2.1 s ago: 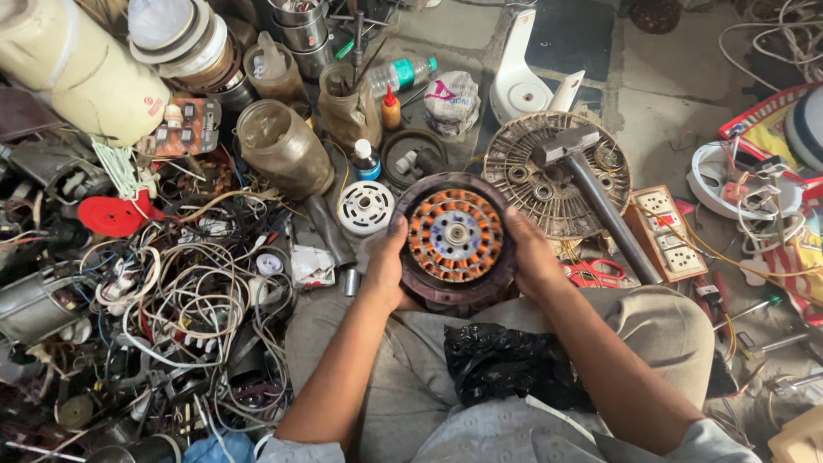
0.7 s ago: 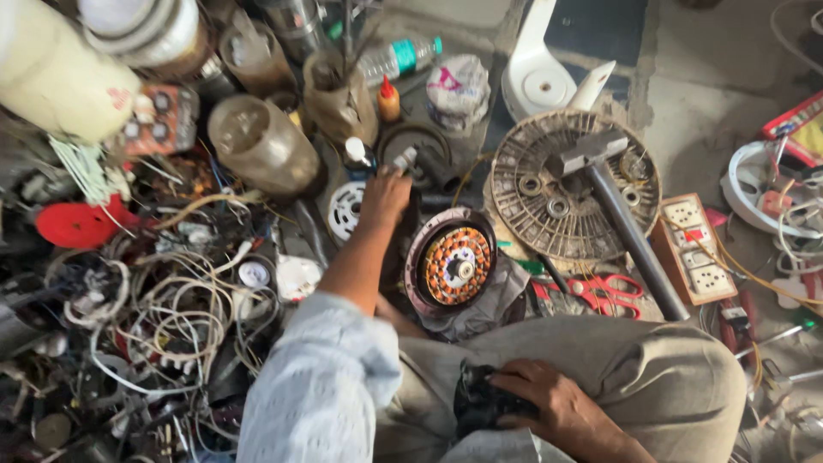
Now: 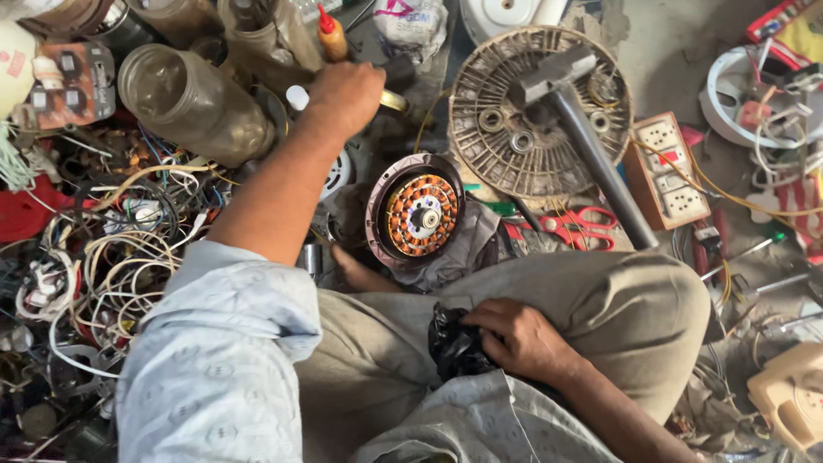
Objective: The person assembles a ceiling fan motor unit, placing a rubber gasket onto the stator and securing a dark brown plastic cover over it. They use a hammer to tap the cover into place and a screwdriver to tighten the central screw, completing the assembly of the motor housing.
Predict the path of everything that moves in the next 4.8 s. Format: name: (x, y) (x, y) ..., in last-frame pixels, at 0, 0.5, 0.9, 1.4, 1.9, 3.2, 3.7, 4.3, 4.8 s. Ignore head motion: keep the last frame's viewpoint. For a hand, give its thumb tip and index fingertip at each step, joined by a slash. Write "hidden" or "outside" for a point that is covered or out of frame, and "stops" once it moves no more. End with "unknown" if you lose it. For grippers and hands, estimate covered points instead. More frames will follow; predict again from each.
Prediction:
fan motor housing with copper-wound stator: (417, 213) (417, 213) (417, 213) (417, 213) (416, 215) (560, 65) (543, 64) stops
gold gasket ring: (383, 100) (347, 90) (419, 222) (561, 350) (529, 345) (488, 324) stops
steel hammer: (586, 135) (586, 135) (586, 135) (586, 135) (586, 135) (709, 83) (646, 90) (637, 77) (637, 77)
black plastic bag: (458, 342) (475, 349) stops
small metal bearing: (521, 141) (521, 141) (521, 141) (521, 141) (521, 141) hidden hidden hidden (468, 182)
left hand: (369, 84)/(370, 83) (325, 49)/(324, 54) (338, 164)/(334, 197) (480, 274)/(484, 296) (388, 182)/(372, 197) outside/(510, 9) (470, 13)/(473, 22) (504, 159)/(484, 134) (491, 190)/(473, 170)
right hand: (487, 338)/(468, 321) (448, 267)/(469, 226) (456, 265)/(472, 232) (581, 333)/(578, 321) (554, 323)/(554, 305) (681, 137)/(693, 134) (619, 136)/(639, 122) (612, 130)/(625, 107) (565, 169)/(556, 164)

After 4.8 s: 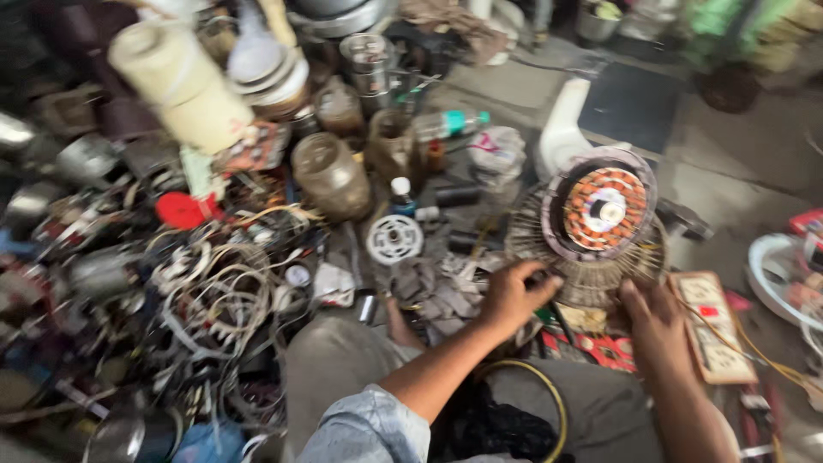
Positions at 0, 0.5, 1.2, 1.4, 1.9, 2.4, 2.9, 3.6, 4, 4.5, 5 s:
gold gasket ring: (517, 414) (517, 414) (517, 414) (517, 414) (558, 408) (619, 308) (586, 216) (568, 222) (569, 229) (550, 213) (605, 231)
grey cloth rag: (437, 289) (437, 289) (437, 289) (437, 289) (509, 319) (514, 357) (547, 305) (586, 251) (560, 273) (527, 322) (567, 299)
small metal bearing: (538, 278) (496, 253) (338, 152) hidden hidden hidden hidden hidden hidden hidden hidden
left hand: (558, 285)/(544, 268) (386, 218)/(399, 220) (467, 217)/(464, 209) (429, 216)/(430, 214) (491, 300)/(490, 300) (501, 381)/(517, 348) (562, 198)/(543, 208) (542, 223)/(517, 256) (551, 236)/(515, 258) (517, 219)/(492, 249) (566, 253)/(526, 275)
right hand: (625, 285)/(617, 282) (488, 235)/(483, 241) (321, 137)/(321, 125) (453, 185)/(457, 177) (573, 378)/(574, 357) (640, 304)/(655, 277) (632, 239)/(653, 214) (553, 266)/(560, 249) (502, 307)/(493, 280) (529, 324)/(526, 316) (540, 279)/(555, 230)

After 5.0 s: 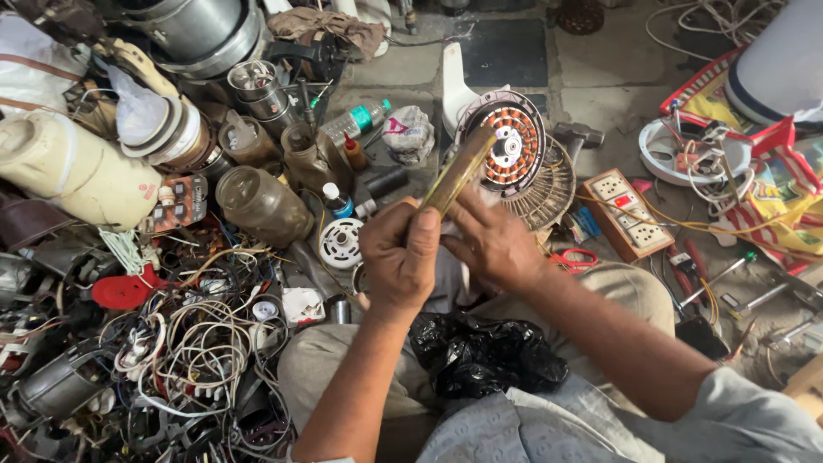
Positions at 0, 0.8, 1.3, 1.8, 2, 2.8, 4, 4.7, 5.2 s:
gold gasket ring: (455, 180) (440, 207) (453, 194) (419, 234) (445, 247) (442, 294) (436, 285) stops
grey cloth rag: (457, 251) (481, 254) (481, 267) (445, 299) (459, 290) (502, 234) (510, 221) (508, 251) (518, 257)
left hand: (429, 212)/(413, 243) (433, 201)/(441, 218) (428, 214)/(432, 227) (424, 231)/(420, 230) (422, 272)/(416, 250) (420, 271)/(410, 274) (482, 154)/(475, 115) stops
right hand: (447, 242)/(439, 194) (429, 266)/(414, 244) (418, 281)/(425, 239) (426, 292)/(409, 272) (440, 255)/(427, 234) (503, 161)/(525, 143) (526, 144)/(525, 124) (527, 173)/(525, 169) (547, 197)/(549, 190)

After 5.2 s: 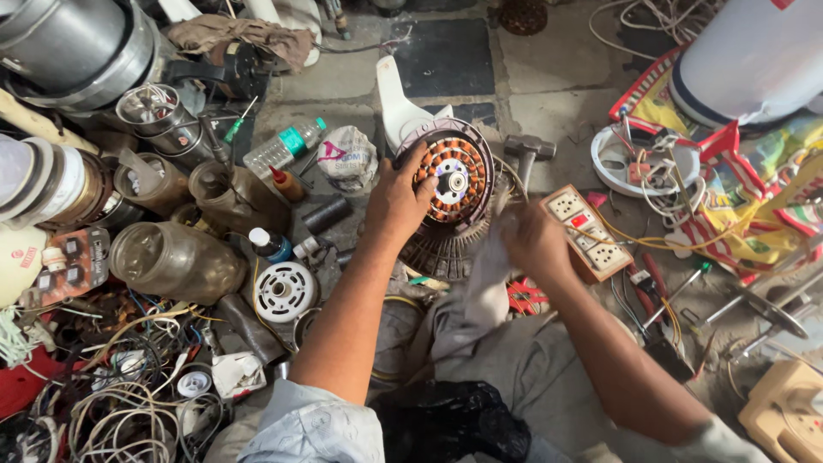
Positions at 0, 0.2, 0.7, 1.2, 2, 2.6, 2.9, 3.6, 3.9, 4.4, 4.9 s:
fan motor housing with copper-wound stator: (446, 176) (441, 170) (442, 168) (439, 177) (437, 170) (444, 186) (525, 154) (375, 310) (331, 348) (207, 303) (226, 303)
grey cloth rag: (478, 289) (468, 260) (462, 263) (461, 277) (439, 286) (420, 356) stops
left hand: (435, 179)/(420, 140) (435, 177)/(422, 137) (427, 172)/(420, 142) (411, 160)/(419, 144) (409, 161)/(414, 138) (408, 162)/(408, 160) (494, 193)/(504, 167) (352, 230)/(401, 212) (356, 267)/(376, 233) (246, 275)/(279, 239) (249, 275)/(284, 243)
right hand: (504, 222)/(507, 213) (481, 169)/(481, 145) (484, 161)/(489, 142) (473, 223)/(467, 215) (448, 249)/(449, 250) (488, 204)/(494, 191) (558, 144)/(494, 130) (387, 290)/(424, 201) (370, 373)/(327, 286) (416, 439)/(412, 399) (402, 300)/(388, 291)

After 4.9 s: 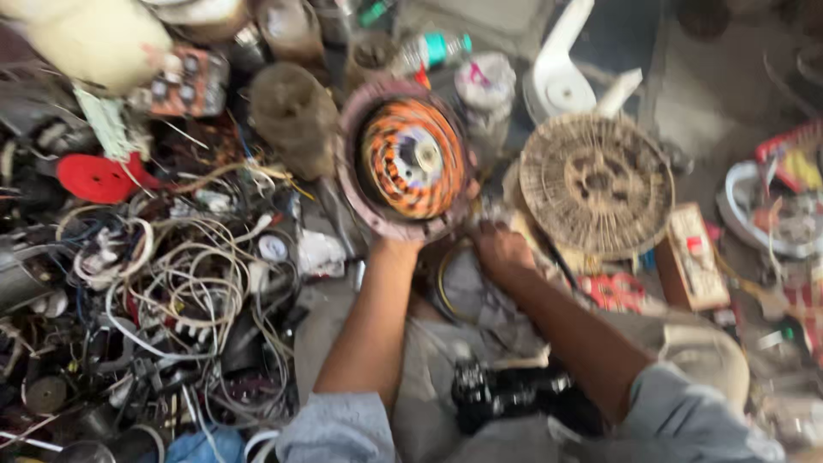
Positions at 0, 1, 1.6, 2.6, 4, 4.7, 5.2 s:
fan motor housing with copper-wound stator: (405, 161) (487, 181) (486, 181) (408, 147) (486, 138) (442, 124) (457, 132)
gold gasket ring: (473, 279) (503, 178) (490, 182) (415, 144) (495, 137) (445, 118) (461, 130)
grey cloth rag: (499, 302) (499, 302) (499, 302) (499, 302) (499, 302) (609, 404) (574, 398)
dark brown domed motor cover: hidden hidden hidden hidden hidden (497, 268) (487, 283)
left hand: (380, 152)/(428, 136) (449, 149)/(489, 131) (458, 152)/(494, 131) (400, 151)/(423, 137) (463, 172)/(465, 147) (424, 156)/(424, 134) (444, 164)/(432, 133)
right hand: (483, 244)/(469, 230) (552, 147)/(561, 118) (539, 153)/(544, 123) (508, 130)/(463, 126) (533, 234)/(539, 214) (646, 408)/(628, 369) (528, 289)/(545, 285)

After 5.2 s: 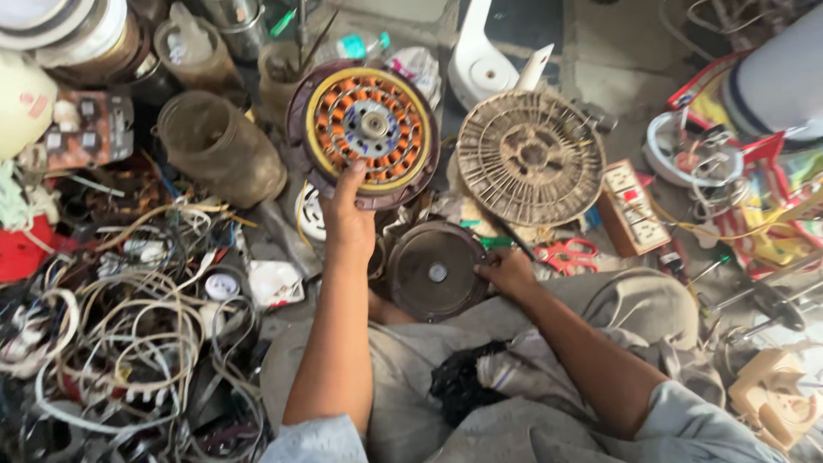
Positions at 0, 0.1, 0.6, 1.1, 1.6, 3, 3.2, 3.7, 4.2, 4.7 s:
fan motor housing with copper-wound stator: (365, 134) (359, 126) (367, 138) (374, 134) (382, 138) (421, 162) (412, 161) (408, 171) (414, 176) (429, 169)
gold gasket ring: (369, 131) (365, 123) (372, 132) (376, 130) (387, 134) hidden hidden hidden hidden hidden
dark brown domed motor cover: (437, 271) (438, 263) (534, 188) (516, 182) (548, 141) (473, 158) (465, 158) (461, 168) (460, 173) (467, 173)
left hand: (358, 169)/(342, 138) (356, 167)/(342, 137) (361, 176)/(352, 146) (362, 174)/(370, 148) (322, 171)/(358, 139) (401, 184)/(424, 168) (392, 184)/(420, 163) (383, 179)/(420, 155) (406, 192)/(435, 174) (451, 205)/(443, 160)
right hand: (476, 268)/(492, 260) (477, 256)/(488, 251) (548, 239)/(552, 201) (568, 202)/(558, 208) (600, 162)/(580, 152) (534, 81)/(514, 92) (528, 80)/(509, 92) (509, 86)/(517, 87) (497, 87)/(501, 90) (525, 81)/(506, 90)

